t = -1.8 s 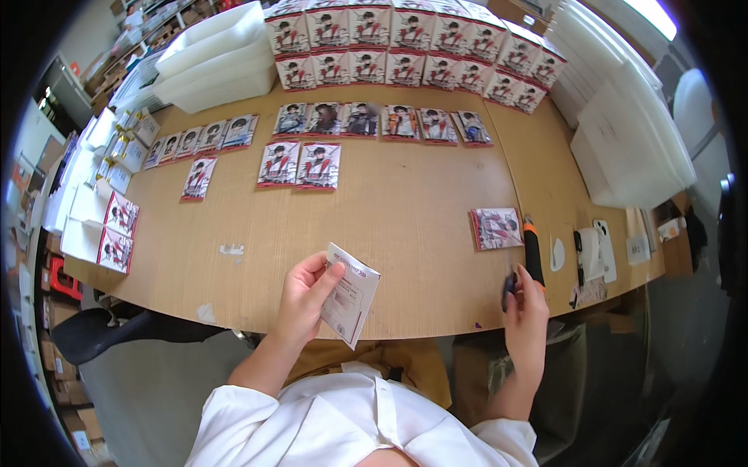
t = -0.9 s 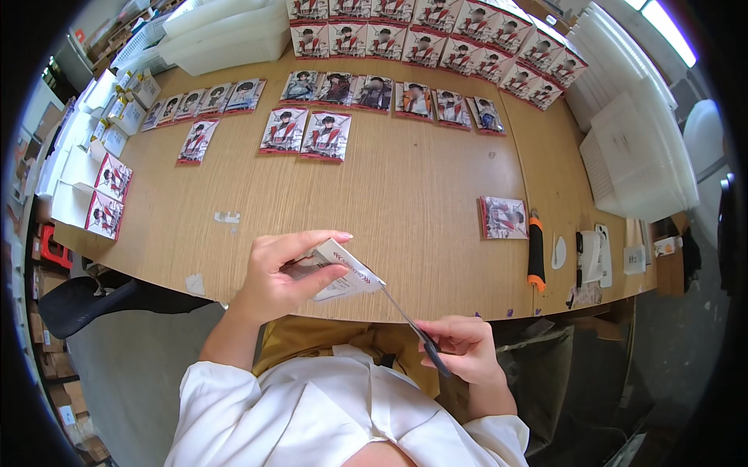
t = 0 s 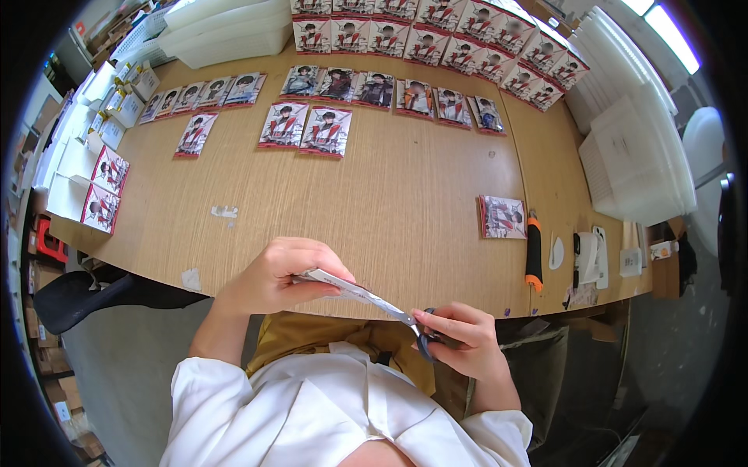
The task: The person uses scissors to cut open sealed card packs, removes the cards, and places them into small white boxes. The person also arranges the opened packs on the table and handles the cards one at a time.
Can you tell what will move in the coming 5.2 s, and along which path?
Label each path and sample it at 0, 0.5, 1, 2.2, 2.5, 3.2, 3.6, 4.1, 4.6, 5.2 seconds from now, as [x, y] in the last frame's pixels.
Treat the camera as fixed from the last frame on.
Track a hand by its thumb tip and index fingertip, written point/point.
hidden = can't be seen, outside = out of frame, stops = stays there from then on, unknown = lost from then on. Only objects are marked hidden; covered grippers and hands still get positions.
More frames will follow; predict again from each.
black-handled scissors: [411, 322] [412, 318] [410, 317] [407, 317] [405, 317] [405, 324] [407, 339] [401, 338] [401, 335] [400, 332]
red and white card pack: [341, 286] [345, 293] [348, 296] [350, 301] [351, 304] [353, 309] [346, 309] [348, 313] [356, 316] [355, 313]
left hand: [338, 294]/[351, 281] [342, 301]/[364, 289] [344, 306]/[368, 292] [350, 309]/[370, 296] [349, 310]/[369, 297] [350, 319]/[375, 302] [338, 312]/[355, 304] [340, 315]/[355, 309] [351, 323]/[365, 313] [353, 317]/[362, 310]
right hand: [427, 343]/[416, 313] [429, 335]/[416, 309] [427, 332]/[413, 308] [422, 331]/[412, 309] [422, 332]/[410, 309] [422, 335]/[409, 313] [419, 358]/[401, 331] [408, 359]/[391, 330] [408, 355]/[395, 327] [402, 348]/[396, 322]

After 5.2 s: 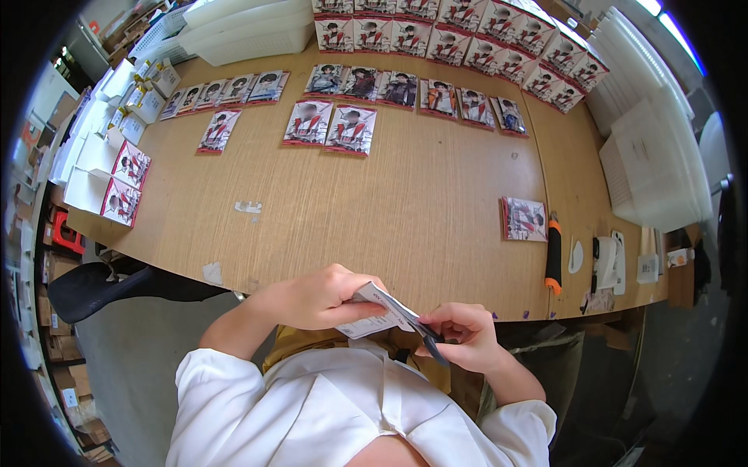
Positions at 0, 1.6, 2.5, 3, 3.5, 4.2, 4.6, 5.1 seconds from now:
black-handled scissors: [421, 330] [487, 255] stops
red and white card pack: [378, 311] [355, 301] [350, 296] [356, 259] [348, 210] [337, 183] [328, 177] [337, 180]
cartoon character card: hidden hidden [398, 299] [396, 256] [383, 221] [368, 195] [365, 189] [372, 192]
left hand: [375, 315]/[385, 308] [344, 339]/[384, 274] [357, 332]/[378, 269] [360, 285]/[360, 233] [343, 242]/[360, 172] [334, 206]/[349, 156] [328, 202]/[341, 150] [333, 204]/[346, 151]
right hand: [422, 346]/[417, 320] [405, 301]/[398, 288] [430, 309]/[421, 303] [421, 256]/[411, 231] [403, 211]/[391, 203] [388, 189]/[378, 185] [392, 183]/[380, 178] [397, 186]/[389, 182]

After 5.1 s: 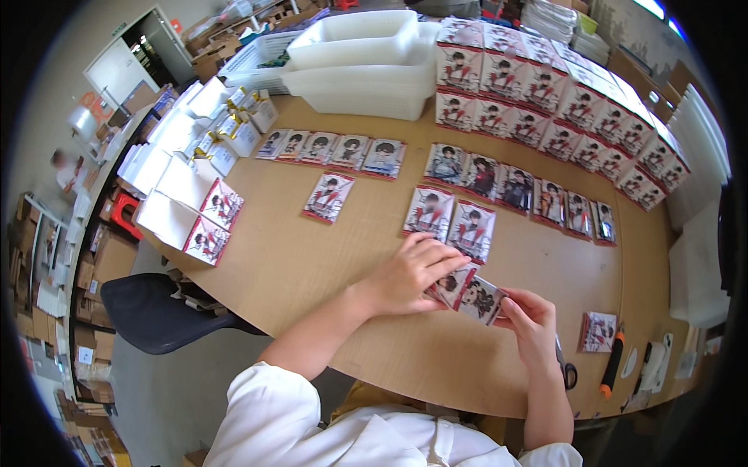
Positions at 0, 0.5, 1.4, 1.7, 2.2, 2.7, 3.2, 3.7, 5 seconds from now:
red and white card pack: [453, 285] [454, 286] [423, 258] [457, 256] [467, 277] [469, 276] [477, 288] [479, 292] [418, 128]
cartoon character card: [482, 300] [482, 303] [495, 271] [511, 260] [473, 275] [477, 274] [487, 288] [487, 290] [414, 121]
left hand: [443, 304]/[468, 260] [442, 309]/[468, 261] [428, 240]/[417, 226] [443, 271]/[433, 233] [464, 295]/[452, 249] [465, 294]/[455, 246] [471, 310]/[467, 257] [475, 301]/[476, 275] [403, 124]/[407, 114]
right hand: [505, 300]/[498, 292] [506, 301]/[497, 294] [525, 294]/[518, 283] [523, 291]/[533, 262] [482, 308]/[493, 279] [480, 314]/[493, 282] [493, 312]/[504, 281] [494, 313]/[503, 286] [574, 265]/[580, 241]

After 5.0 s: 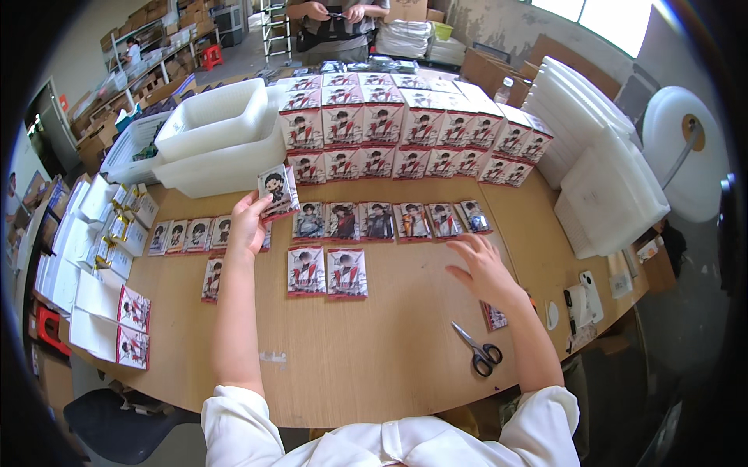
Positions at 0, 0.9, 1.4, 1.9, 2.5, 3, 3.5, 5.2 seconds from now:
red and white card pack: [280, 196] [285, 199] [286, 197] [295, 203] [300, 204] [301, 205] [299, 205] [281, 194]
cartoon character card: [276, 190] [281, 194] [282, 194] [291, 199] [297, 200] [297, 201] [294, 200] [277, 190]
blue character card on pack: [473, 216] [486, 216] [491, 222] stops
white-red character card on pack: [444, 219] [444, 219] [441, 218] [473, 223] [466, 222] stops
orange character card on pack: [411, 222] [411, 222] [411, 222] [411, 222] [423, 216] [439, 222] stops
dark character card on pack: [376, 222] [376, 222] [376, 222] [376, 222] [376, 222] [376, 222] [376, 219] [409, 221]
left hand: [267, 196]/[269, 185] [274, 201]/[276, 193] [275, 199]/[276, 191] [282, 204]/[285, 196] [289, 204]/[291, 196] [288, 204]/[291, 197] [287, 204]/[289, 196] [273, 196]/[271, 187]
right hand: [453, 268]/[452, 246] [484, 222]/[499, 200] [436, 224]/[446, 200] [443, 216]/[452, 197] [415, 226]/[419, 203] [391, 220]/[398, 195] [367, 225]/[372, 204] [305, 221]/[308, 200]

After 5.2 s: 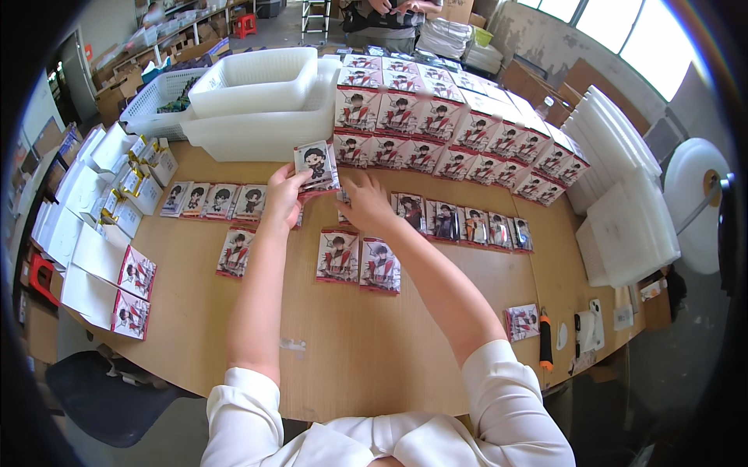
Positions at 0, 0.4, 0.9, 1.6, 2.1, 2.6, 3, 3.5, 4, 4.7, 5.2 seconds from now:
red and white card pack: [318, 170] [320, 195] [329, 201] [324, 208] stops
cartoon character card: [314, 166] [320, 190] [329, 199] [326, 205] stops
red and white card pack: [521, 322] [521, 322] [521, 322] [521, 322] [521, 322] [521, 322] [520, 321] [517, 319] [500, 322] [381, 316] [376, 328]
pale blue character card on pack: [353, 207] [370, 206] [379, 208] stops
stack of red and white packs: [339, 257] [339, 257] [339, 257] [339, 257] [340, 259] [378, 266] stops
stack of red and white packs: [380, 265] [380, 265] [380, 265] [380, 265] [384, 267] [419, 271] stops
left hand: [310, 171]/[309, 161] [316, 190]/[304, 176] [328, 203]/[315, 187] [305, 228]/[298, 226] [340, 267]/[317, 249] [377, 273]/[354, 258] [369, 318]/[353, 297] [434, 394]/[431, 384] [443, 397]/[455, 365] [388, 307]/[405, 302] [387, 321]/[390, 316]
right hand: [339, 203]/[344, 181] [351, 212]/[355, 195] [327, 227]/[332, 164] [322, 222]/[323, 168] [384, 295]/[374, 251] [420, 297]/[406, 259] [491, 308]/[494, 276] [533, 345]/[534, 316] [506, 352]/[520, 314] [505, 371]/[508, 354] [479, 377]/[480, 353]

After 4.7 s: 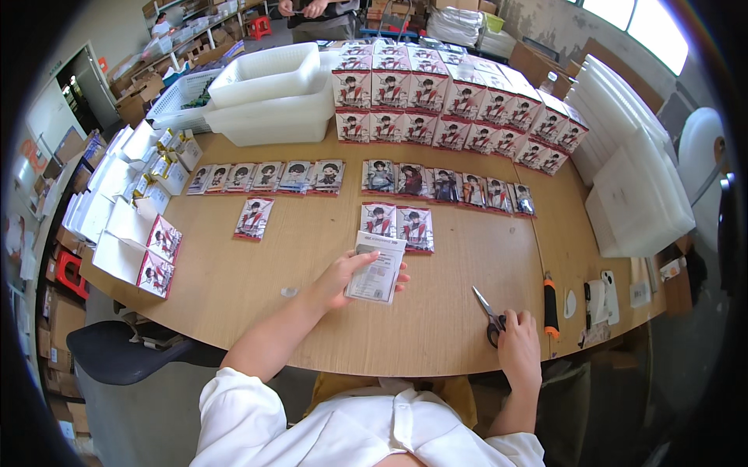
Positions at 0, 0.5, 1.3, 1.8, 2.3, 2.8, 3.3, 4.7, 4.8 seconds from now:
black-handled scissors: [492, 319] [475, 313] [426, 323] [429, 327] [432, 329] [435, 339] stops
red and white card pack: [376, 269] [372, 280] [365, 285] [367, 289] [367, 288] [372, 292] [378, 295] [388, 311] [388, 311]
left hand: [378, 254]/[396, 254] [377, 268]/[384, 267] [381, 272]/[385, 260] [384, 279]/[389, 262] [384, 278]/[389, 260] [385, 300]/[392, 261] [386, 310]/[395, 267] [383, 319]/[387, 315] [384, 320]/[388, 315]
right hand: [505, 333]/[507, 315] [475, 336]/[476, 310] [431, 342]/[418, 322] [436, 346]/[422, 326] [438, 348]/[425, 329] [438, 355]/[431, 331] [435, 358]/[428, 332] [439, 352]/[443, 337] [439, 353]/[443, 338]

